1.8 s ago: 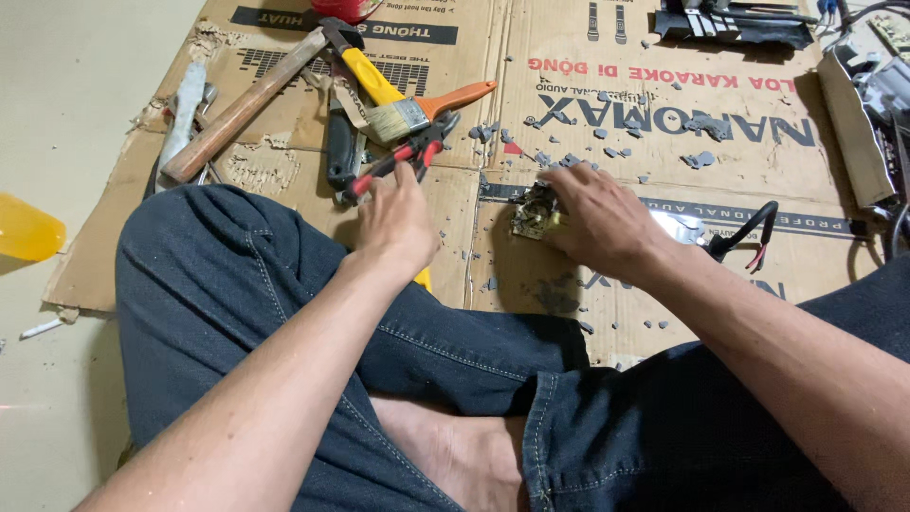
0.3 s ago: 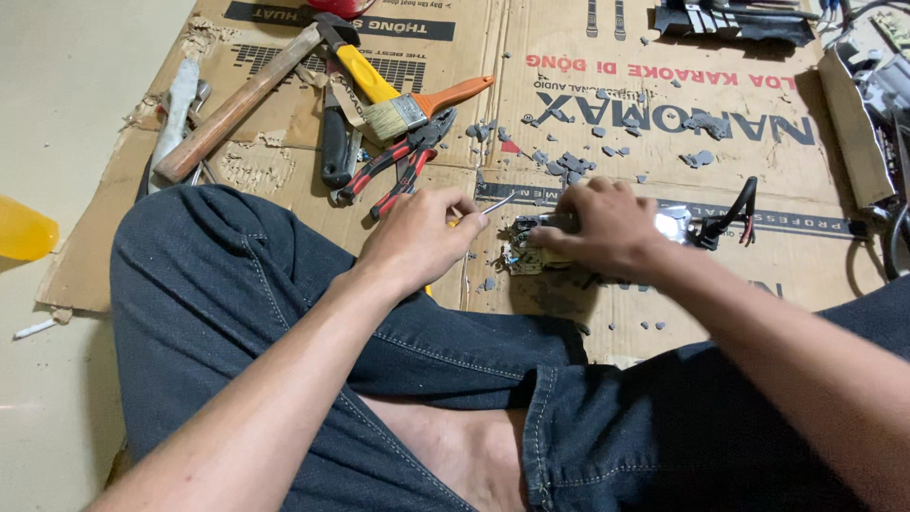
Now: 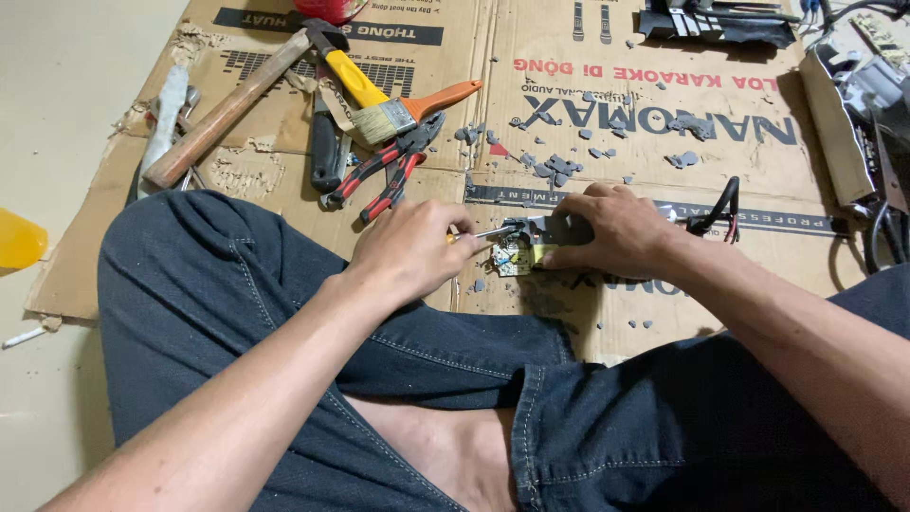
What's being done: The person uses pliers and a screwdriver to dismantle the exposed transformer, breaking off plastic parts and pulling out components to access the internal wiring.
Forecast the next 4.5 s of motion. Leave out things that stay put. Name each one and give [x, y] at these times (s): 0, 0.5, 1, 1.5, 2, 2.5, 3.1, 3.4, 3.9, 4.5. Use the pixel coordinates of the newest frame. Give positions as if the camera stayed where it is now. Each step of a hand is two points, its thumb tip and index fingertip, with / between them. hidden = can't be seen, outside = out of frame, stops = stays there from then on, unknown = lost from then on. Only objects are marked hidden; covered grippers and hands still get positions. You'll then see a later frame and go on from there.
small screwdriver with amber handle: [461, 238] [481, 234] [497, 221] [476, 220] [476, 222] [475, 224] [485, 237] [495, 233] [458, 244] [494, 226]
left hand: [468, 236]/[477, 237] [475, 235]/[480, 234] [493, 218]/[501, 228] [482, 214]/[487, 218] [498, 252]/[499, 253] [482, 214]/[480, 228] [468, 242]/[479, 246] [483, 231]/[497, 241] [472, 232]/[468, 244] [490, 223]/[485, 239]
right hand: [543, 261]/[559, 217] [538, 261]/[556, 215] [526, 295]/[541, 213] [529, 285]/[538, 217] stops

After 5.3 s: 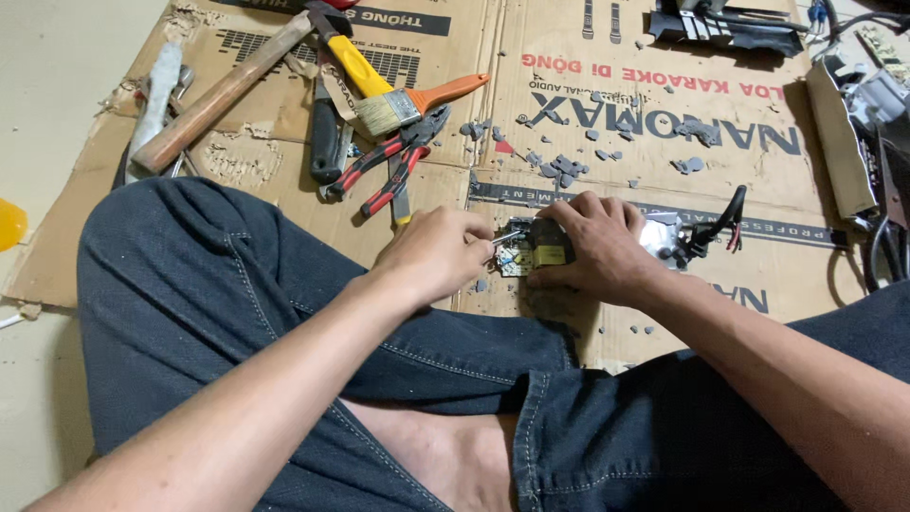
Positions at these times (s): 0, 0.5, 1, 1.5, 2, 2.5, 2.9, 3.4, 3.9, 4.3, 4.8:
small screwdriver with amber handle: [493, 242] [483, 237] [472, 232] [508, 255] [423, 183] [454, 184] [477, 210] [477, 210] [477, 210] [479, 206] [483, 226]
left hand: [483, 245]/[495, 247] [506, 220]/[507, 224] [485, 226]/[484, 235] [502, 283]/[500, 259] [436, 216]/[426, 200] [447, 230]/[445, 195] [437, 247]/[416, 213] [400, 194]/[375, 157] [396, 181]/[381, 157] [493, 241]/[461, 216] [478, 229]/[471, 250]
right hand: [533, 285]/[542, 218] [529, 286]/[542, 219] [528, 288]/[543, 220] [531, 279]/[549, 215] [541, 246]/[539, 209] [541, 246]/[538, 228] [555, 259]/[575, 194] [558, 275]/[565, 213] [544, 266]/[562, 204] [532, 264]/[557, 209] [531, 265]/[559, 210]

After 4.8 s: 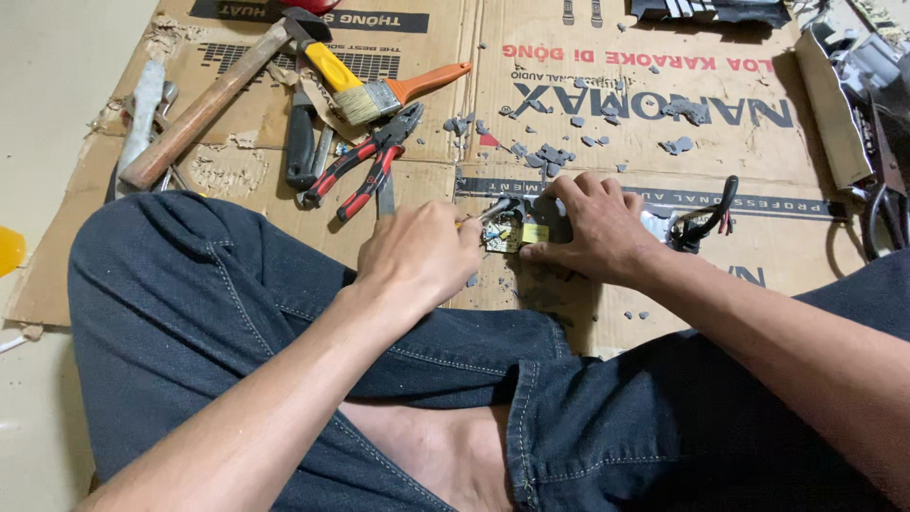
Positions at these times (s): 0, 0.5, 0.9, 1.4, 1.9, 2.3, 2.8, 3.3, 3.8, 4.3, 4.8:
small screwdriver with amber handle: [469, 220] hidden hidden hidden [501, 227] [500, 230] hidden hidden hidden [506, 217] [493, 203]
left hand: [461, 224]/[457, 245] [509, 219]/[499, 236] [561, 225]/[559, 212] [568, 259]/[545, 253] [491, 238]/[505, 232] [489, 246]/[501, 245] [520, 245]/[514, 253] [547, 246]/[545, 247] [509, 251]/[507, 253] [502, 231]/[506, 242] [476, 218]/[487, 225]
right hand: [522, 257]/[548, 200] [527, 262]/[546, 205] [547, 252]/[548, 218] [564, 254]/[571, 210] [521, 255]/[565, 210] [524, 258]/[567, 212] [534, 258]/[567, 209] [556, 246]/[571, 216] [535, 256]/[569, 212] [526, 256]/[569, 213] [514, 257]/[551, 206]

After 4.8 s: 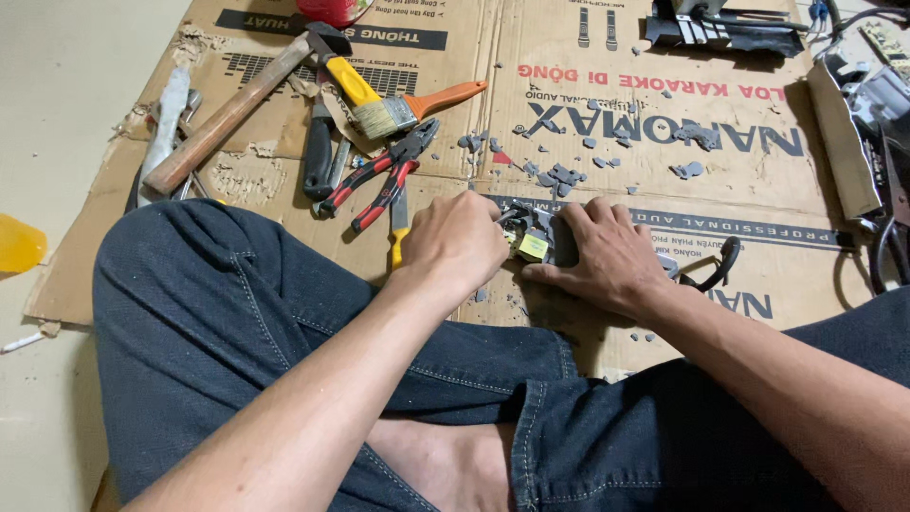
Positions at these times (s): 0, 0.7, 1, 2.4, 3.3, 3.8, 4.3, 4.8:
small screwdriver with amber handle: [503, 218] hidden hidden hidden [474, 219] [480, 222] [487, 224] [493, 227]
left hand: [486, 233]/[496, 240] [494, 242]/[494, 248] [499, 234]/[517, 245] [501, 217]/[510, 230] [460, 232]/[471, 235] [470, 229]/[474, 236] [447, 251]/[451, 253] [471, 235]/[481, 241]
right hand: [521, 272]/[560, 223] [528, 278]/[559, 224] [526, 280]/[558, 223] [537, 283]/[559, 226] [534, 285]/[549, 218] [532, 285]/[547, 217] [527, 277]/[546, 214] [528, 275]/[547, 215]

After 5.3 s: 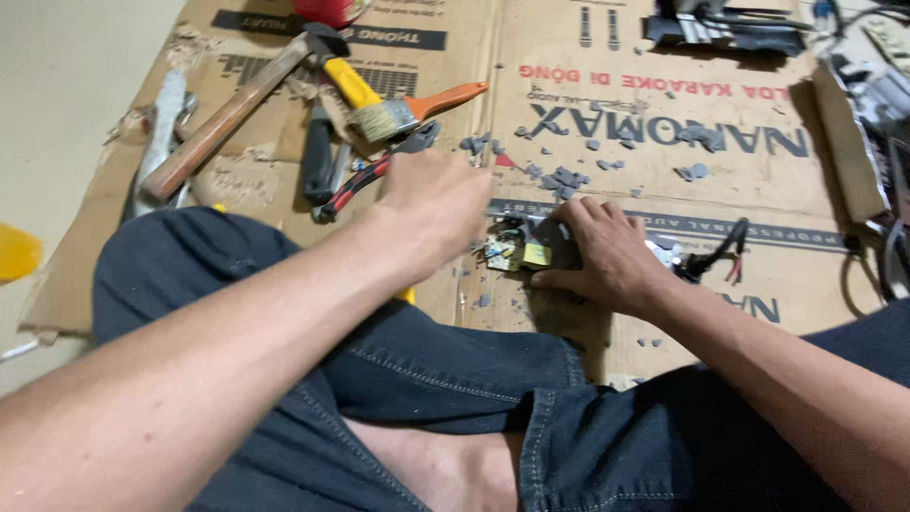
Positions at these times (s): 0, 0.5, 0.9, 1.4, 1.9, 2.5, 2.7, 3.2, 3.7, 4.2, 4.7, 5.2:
small screwdriver with amber handle: hidden hidden hidden hidden [513, 293] [525, 240] [526, 238] [517, 242] [516, 240] [523, 243] [532, 238] [493, 250]
left hand: [463, 217]/[460, 219] [476, 234]/[483, 239] [491, 225]/[499, 234] [559, 245]/[555, 250] [523, 274]/[527, 280] [507, 249]/[512, 257] [509, 254]/[504, 257] [507, 265]/[527, 279] [522, 246]/[525, 257] [529, 247]/[533, 267] [534, 239]/[553, 261] [474, 248]/[506, 267]
right hand: [533, 288]/[553, 222] [533, 287]/[550, 220] [533, 287]/[552, 221] [554, 266]/[557, 233] [533, 287]/[556, 223] [530, 283]/[555, 217] [529, 281]/[555, 217] [530, 279]/[548, 217] [539, 276]/[553, 216] [546, 273]/[556, 218] [558, 258]/[556, 217] [537, 276]/[559, 217]

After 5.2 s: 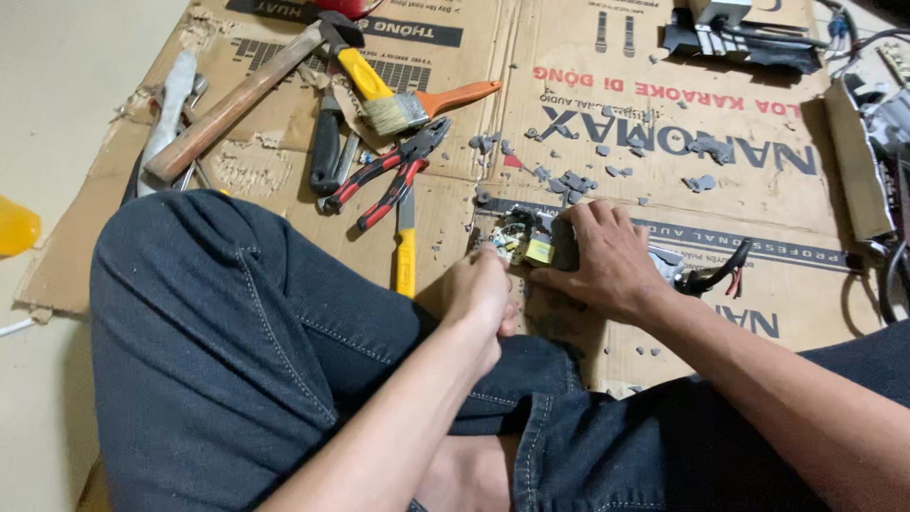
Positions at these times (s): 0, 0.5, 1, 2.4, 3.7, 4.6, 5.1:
transformer unit with circuit board and black cable: [587, 252] [587, 251] [588, 257] [600, 258] [600, 258] [603, 257] [607, 255]
small screwdriver with amber handle: [499, 253] [493, 252] [404, 185] [455, 228] stops
pliers with red and black handles: [394, 168] [394, 168] [394, 168] [449, 235] [485, 286] [507, 283] [472, 202]
left hand: [478, 249]/[510, 270] [491, 266]/[493, 267] [408, 204]/[403, 180] [422, 246]/[421, 212] [515, 293]/[495, 294] [529, 297]/[540, 312] [492, 238]/[457, 204]
right hand: [540, 280]/[565, 222] [527, 273]/[563, 222] [531, 273]/[532, 237] [556, 291]/[563, 226] [551, 281]/[571, 226] [556, 225]/[554, 213] [539, 238]/[532, 221]

